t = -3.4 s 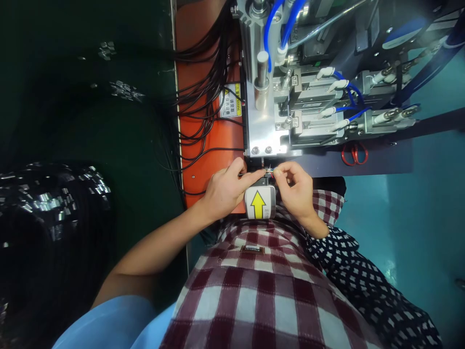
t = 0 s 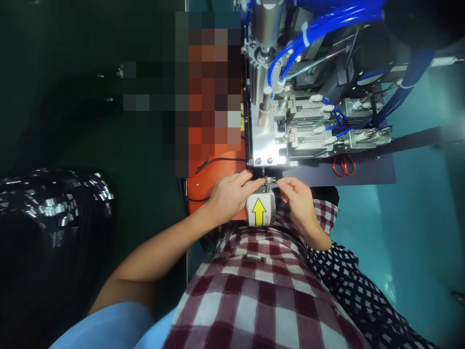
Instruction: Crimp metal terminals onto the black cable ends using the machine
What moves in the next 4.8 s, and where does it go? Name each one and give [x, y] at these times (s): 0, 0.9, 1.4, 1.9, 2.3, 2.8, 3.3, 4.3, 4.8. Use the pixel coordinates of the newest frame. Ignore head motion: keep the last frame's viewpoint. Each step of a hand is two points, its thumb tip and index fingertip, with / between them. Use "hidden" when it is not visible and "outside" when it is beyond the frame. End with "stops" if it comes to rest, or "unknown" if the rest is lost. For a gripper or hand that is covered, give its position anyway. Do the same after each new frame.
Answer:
thin black cable: [199, 200] [202, 200] [201, 199] [203, 200] [205, 200] [208, 208] [208, 210] [215, 172] [215, 172]
left hand: [254, 188]/[261, 180] [251, 187]/[262, 180] [250, 187]/[262, 180] [250, 186]/[262, 181] [250, 186]/[261, 181] [257, 191]/[264, 181] [258, 188]/[265, 180] [235, 196]/[238, 178] [208, 179]/[224, 176]
right hand: [275, 181]/[275, 185] [273, 180]/[274, 185] [273, 174]/[273, 183] [271, 174]/[273, 182] [272, 174]/[273, 182] [276, 172]/[273, 182] [273, 176]/[273, 182] [296, 180]/[288, 185] [309, 188]/[305, 191]

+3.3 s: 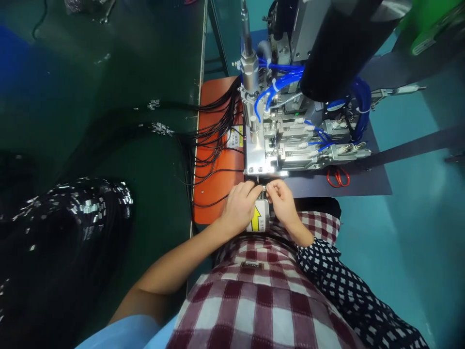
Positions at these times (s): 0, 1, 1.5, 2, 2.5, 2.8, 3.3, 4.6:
thin black cable: [209, 205] [215, 176] stops
thin black cable: hidden hidden hidden hidden [234, 198] [247, 218] [214, 205] [211, 203]
left hand: [254, 196]/[262, 189] [234, 202]/[237, 186] [212, 186]/[225, 184] unknown
right hand: [267, 184]/[269, 191] [289, 189]/[283, 194] [302, 196]/[299, 200] [306, 199]/[303, 200] [274, 215]/[277, 202] [260, 218]/[260, 216] [284, 203]/[278, 204] [264, 207]/[264, 212]

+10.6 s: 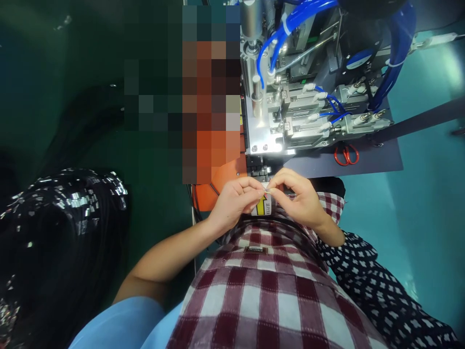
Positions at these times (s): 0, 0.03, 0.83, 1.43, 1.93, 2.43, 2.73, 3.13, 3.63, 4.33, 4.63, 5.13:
thin black cable: [214, 188] [214, 188] [213, 188] [214, 188] [206, 190] stops
left hand: [267, 191]/[262, 194] [267, 191]/[262, 194] [268, 188]/[262, 193] [276, 195]/[271, 195] [264, 178]/[261, 174] [256, 175]/[265, 171] [255, 176]/[264, 170] [255, 176]/[264, 170] stops
right hand: [270, 189]/[269, 193] [271, 189]/[269, 193] [269, 189]/[269, 193] [271, 193]/[273, 199] [272, 174]/[275, 178] [272, 169]/[274, 173] [271, 169]/[273, 173] [271, 167]/[273, 173] [271, 167]/[273, 174] [273, 169]/[274, 175] [276, 168]/[274, 166] [275, 168]/[273, 172]

